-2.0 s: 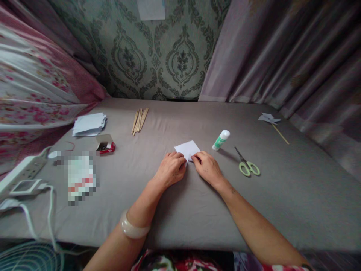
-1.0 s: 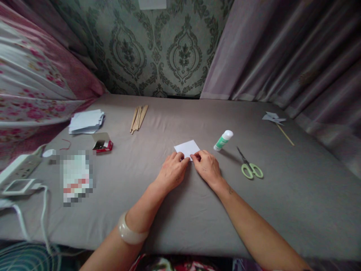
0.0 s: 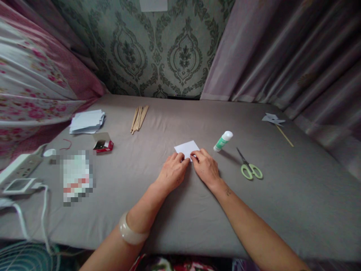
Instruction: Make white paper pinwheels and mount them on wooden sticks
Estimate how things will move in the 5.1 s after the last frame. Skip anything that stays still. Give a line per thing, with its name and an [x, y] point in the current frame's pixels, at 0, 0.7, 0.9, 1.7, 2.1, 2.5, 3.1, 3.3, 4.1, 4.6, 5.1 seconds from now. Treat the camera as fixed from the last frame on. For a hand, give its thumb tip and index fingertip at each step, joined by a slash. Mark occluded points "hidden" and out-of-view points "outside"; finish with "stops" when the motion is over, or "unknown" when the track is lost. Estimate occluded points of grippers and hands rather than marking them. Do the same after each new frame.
left hand: [185, 166]/[189, 162] [185, 166]/[189, 164] [184, 166]/[189, 164] [178, 156]/[180, 157] [178, 157]/[180, 159] [179, 157]/[180, 159] [183, 161]/[187, 158] [184, 162]/[187, 159] [186, 165]/[187, 166] stops
right hand: [192, 157]/[190, 156] [192, 157]/[188, 157] [191, 156]/[189, 155] [196, 152]/[191, 151] [193, 156]/[188, 155] [208, 155]/[206, 155] [209, 162]/[205, 162] [208, 164]/[204, 164] [201, 163]/[190, 156] [193, 161]/[189, 160] [192, 161]/[189, 161]

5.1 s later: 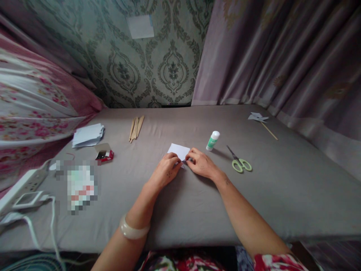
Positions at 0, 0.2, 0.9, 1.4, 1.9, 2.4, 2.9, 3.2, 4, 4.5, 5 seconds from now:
left hand: [181, 163]/[182, 164] [176, 161]/[178, 162] [175, 162]/[178, 165] [175, 162]/[178, 164] [174, 162]/[178, 163] [174, 159]/[178, 159] [175, 159]/[178, 159] [174, 158]/[176, 157] [158, 149]/[161, 147] stops
right hand: [187, 161]/[185, 162] [186, 161]/[184, 161] [182, 154]/[181, 153] [181, 155]/[178, 155] [181, 155]/[178, 156] [181, 155]/[178, 156] [181, 155]/[178, 156] [182, 157]/[177, 157] [183, 159]/[177, 159] [185, 155]/[179, 153] [181, 156]/[176, 157]

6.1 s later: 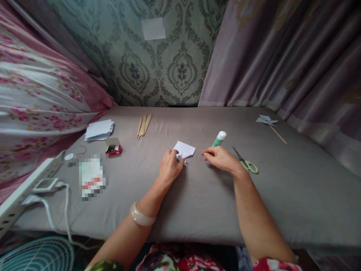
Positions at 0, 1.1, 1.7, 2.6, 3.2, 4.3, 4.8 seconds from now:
white paper pinwheel sheet: [183, 152] [192, 157] stops
green and white glue stick: [218, 140] [218, 140] [212, 141] [196, 150] [193, 150] [193, 151] [210, 146]
left hand: [182, 159]/[180, 155] [181, 154]/[187, 151] [173, 148]/[176, 146] [173, 147]/[175, 146] [173, 147]/[175, 147] [189, 163]/[191, 165] [189, 162]/[190, 165]
right hand: [205, 155]/[201, 157] [223, 149]/[229, 138] [211, 147]/[210, 140] [200, 150]/[195, 150] [197, 150]/[190, 150] [195, 152]/[191, 149] [212, 145]/[214, 143]

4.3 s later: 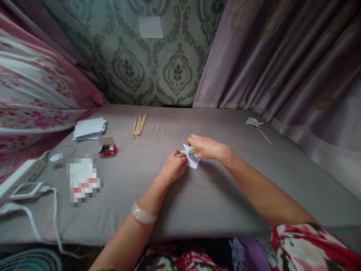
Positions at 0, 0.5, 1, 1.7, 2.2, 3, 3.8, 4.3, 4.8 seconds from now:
green and white glue stick: [192, 151] [208, 145] [216, 136] [216, 141] stops
right hand: [193, 151]/[190, 148] [209, 144]/[210, 143] [214, 138]/[211, 137] [210, 145]/[213, 144] [206, 159]/[207, 158] [192, 162]/[190, 162] [191, 161]/[190, 164] [192, 158]/[190, 159] [193, 157]/[191, 157]

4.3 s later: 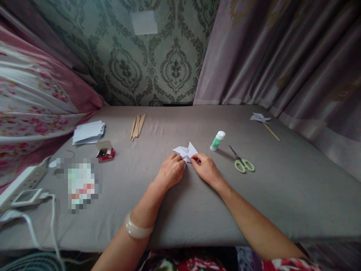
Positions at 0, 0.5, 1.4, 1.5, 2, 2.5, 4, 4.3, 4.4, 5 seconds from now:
left hand: [184, 166]/[183, 169] [185, 165]/[188, 162] [185, 166]/[189, 162] [186, 166]/[189, 162] [185, 166]/[188, 162] [186, 166]/[188, 161] [185, 167]/[187, 165] [185, 167]/[188, 166] [186, 167]/[188, 166] [184, 166]/[183, 169]
right hand: [192, 159]/[189, 160] [192, 158]/[191, 159] [192, 158]/[190, 158] [192, 158]/[190, 159] [192, 158]/[189, 158] [192, 159]/[187, 156] [191, 157]/[186, 157] [199, 152]/[195, 152] [205, 152]/[202, 152] [198, 159]/[197, 158]

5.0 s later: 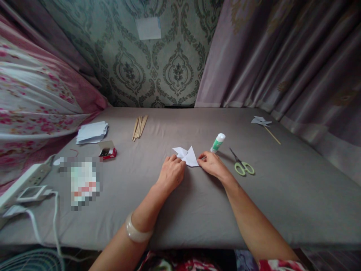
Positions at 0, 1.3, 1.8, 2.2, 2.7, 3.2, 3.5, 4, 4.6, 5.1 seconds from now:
white paper pinwheel sheet: [187, 157] [179, 157] stops
left hand: [184, 167]/[183, 170] [175, 160]/[175, 163] [177, 162]/[175, 163] [175, 162]/[176, 162] [176, 163]/[177, 166] [178, 164]/[179, 165] stops
right hand: [198, 160]/[198, 160] [186, 164]/[183, 164] [184, 168]/[181, 165] [183, 166]/[181, 166] [184, 163]/[182, 165] [184, 161]/[183, 163] [184, 160]/[183, 163] [184, 160]/[183, 163] [184, 161]/[183, 163] [187, 160]/[183, 158]

